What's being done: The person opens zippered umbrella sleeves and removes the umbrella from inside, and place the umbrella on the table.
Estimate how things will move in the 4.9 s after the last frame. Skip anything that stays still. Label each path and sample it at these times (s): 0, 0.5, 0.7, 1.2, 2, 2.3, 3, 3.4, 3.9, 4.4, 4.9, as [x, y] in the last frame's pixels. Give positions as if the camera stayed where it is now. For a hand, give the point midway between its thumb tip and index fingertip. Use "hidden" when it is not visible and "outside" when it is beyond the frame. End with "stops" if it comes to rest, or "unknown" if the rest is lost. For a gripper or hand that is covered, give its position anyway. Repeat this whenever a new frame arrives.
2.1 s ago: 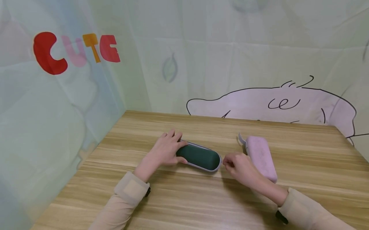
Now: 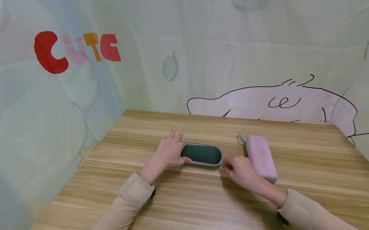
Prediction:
right hand: [219, 167] [219, 167] [218, 167] [216, 166] [215, 166] [215, 166] [213, 167] [212, 168] [210, 169] [208, 169] [205, 169]

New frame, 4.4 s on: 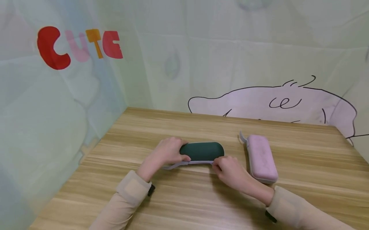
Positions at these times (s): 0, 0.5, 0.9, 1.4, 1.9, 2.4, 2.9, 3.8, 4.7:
right hand: [209, 168] [206, 168] [205, 168] [204, 168] [201, 168] [200, 168] [197, 168] [198, 168] [205, 150]

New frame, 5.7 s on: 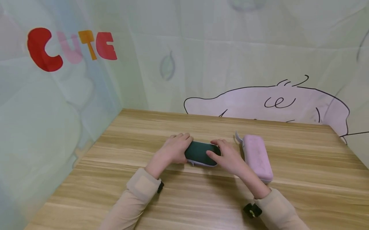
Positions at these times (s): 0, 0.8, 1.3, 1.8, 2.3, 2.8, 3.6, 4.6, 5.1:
left hand: [184, 150] [187, 144] [190, 142] [190, 137] [189, 135] [198, 139] [201, 146] [195, 144] [189, 144]

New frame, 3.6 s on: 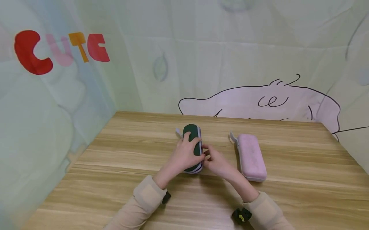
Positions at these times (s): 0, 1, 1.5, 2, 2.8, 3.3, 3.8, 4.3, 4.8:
dark green zippered umbrella case: [193, 149] [191, 148] [189, 148] [187, 148] [184, 148] stops
left hand: [196, 146] [189, 145] [183, 144] [180, 144] [171, 143] [165, 145] [161, 145] stops
right hand: [195, 153] [193, 150] [192, 146] [188, 143] [180, 148] [179, 151] stops

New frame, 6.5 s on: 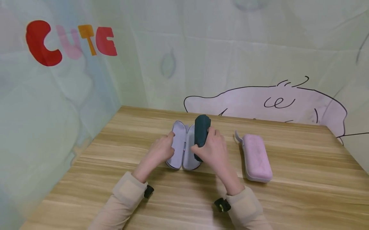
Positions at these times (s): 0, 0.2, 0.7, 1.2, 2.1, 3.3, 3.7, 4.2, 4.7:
dark green folded umbrella: [202, 138] [204, 138] [208, 139] [210, 143] [210, 147] [211, 150] stops
right hand: [195, 138] [197, 138] [201, 139] [204, 141] [203, 144] [206, 142] [210, 142] stops

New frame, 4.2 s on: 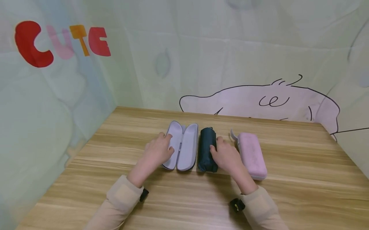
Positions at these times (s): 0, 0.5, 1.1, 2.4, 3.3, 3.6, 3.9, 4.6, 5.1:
left hand: [165, 141] [166, 142] [170, 143] [191, 143] [212, 147] [218, 152] [231, 156] [247, 162] [257, 169]
right hand: [208, 141] [208, 142] [213, 143] [226, 147] [234, 143] [235, 141] [235, 137] [234, 136] [231, 134]

